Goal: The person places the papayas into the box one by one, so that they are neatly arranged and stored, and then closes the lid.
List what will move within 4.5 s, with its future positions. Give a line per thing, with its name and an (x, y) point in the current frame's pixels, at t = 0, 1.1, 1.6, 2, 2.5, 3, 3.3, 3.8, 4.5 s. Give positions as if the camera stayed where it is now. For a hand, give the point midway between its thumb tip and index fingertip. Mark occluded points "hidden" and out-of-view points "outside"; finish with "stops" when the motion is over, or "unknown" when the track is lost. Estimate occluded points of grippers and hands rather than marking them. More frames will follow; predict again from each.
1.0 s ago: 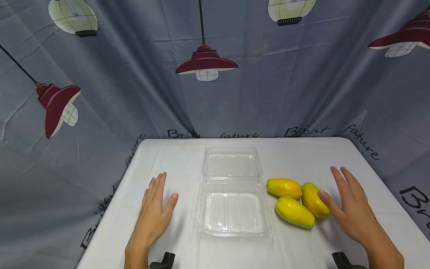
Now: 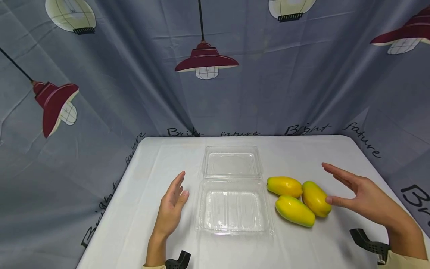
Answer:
yellow papaya: (316, 199) (316, 199) (327, 191) (302, 184) (249, 189) (219, 202) (216, 208) stops
left hand: (189, 182) (206, 195) stops
right hand: (329, 181) (320, 194) (333, 186) (309, 181) (255, 186) (224, 198) (220, 204) (219, 206) (242, 202)

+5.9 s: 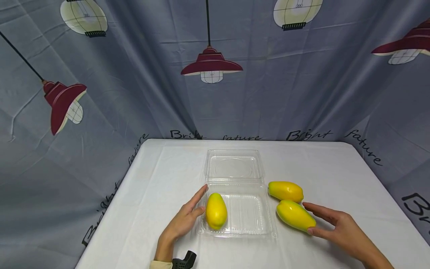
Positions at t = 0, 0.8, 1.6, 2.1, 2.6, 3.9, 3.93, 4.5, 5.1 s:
yellow papaya: (296, 216) (299, 209) (249, 214) (246, 218) (244, 221) (249, 220) stops
right hand: (309, 218) (309, 212) (259, 215) (253, 219) (252, 222) (297, 202) (298, 202) (300, 200) (300, 198)

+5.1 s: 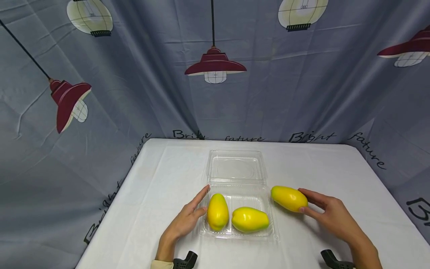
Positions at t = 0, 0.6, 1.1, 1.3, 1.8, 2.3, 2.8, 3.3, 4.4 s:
yellow papaya: (290, 199) (270, 191) (251, 196) (248, 198) stops
right hand: (302, 200) (284, 192) (264, 195) (260, 198) (256, 200) (265, 191) (273, 176) (267, 179) (279, 163)

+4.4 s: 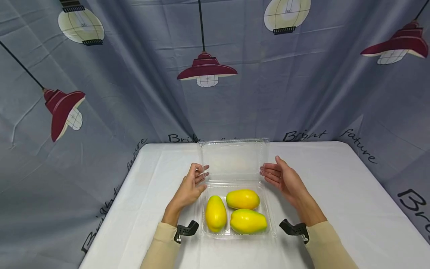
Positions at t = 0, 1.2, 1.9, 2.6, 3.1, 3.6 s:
clear plastic clamshell box: (235, 194) (238, 206) (238, 210) (238, 208) (240, 207) (240, 205)
left hand: (208, 180) (200, 187) (207, 220) (210, 225) (211, 234) (211, 232)
right hand: (273, 162) (275, 181) (276, 197) (278, 239) (280, 236) (280, 235)

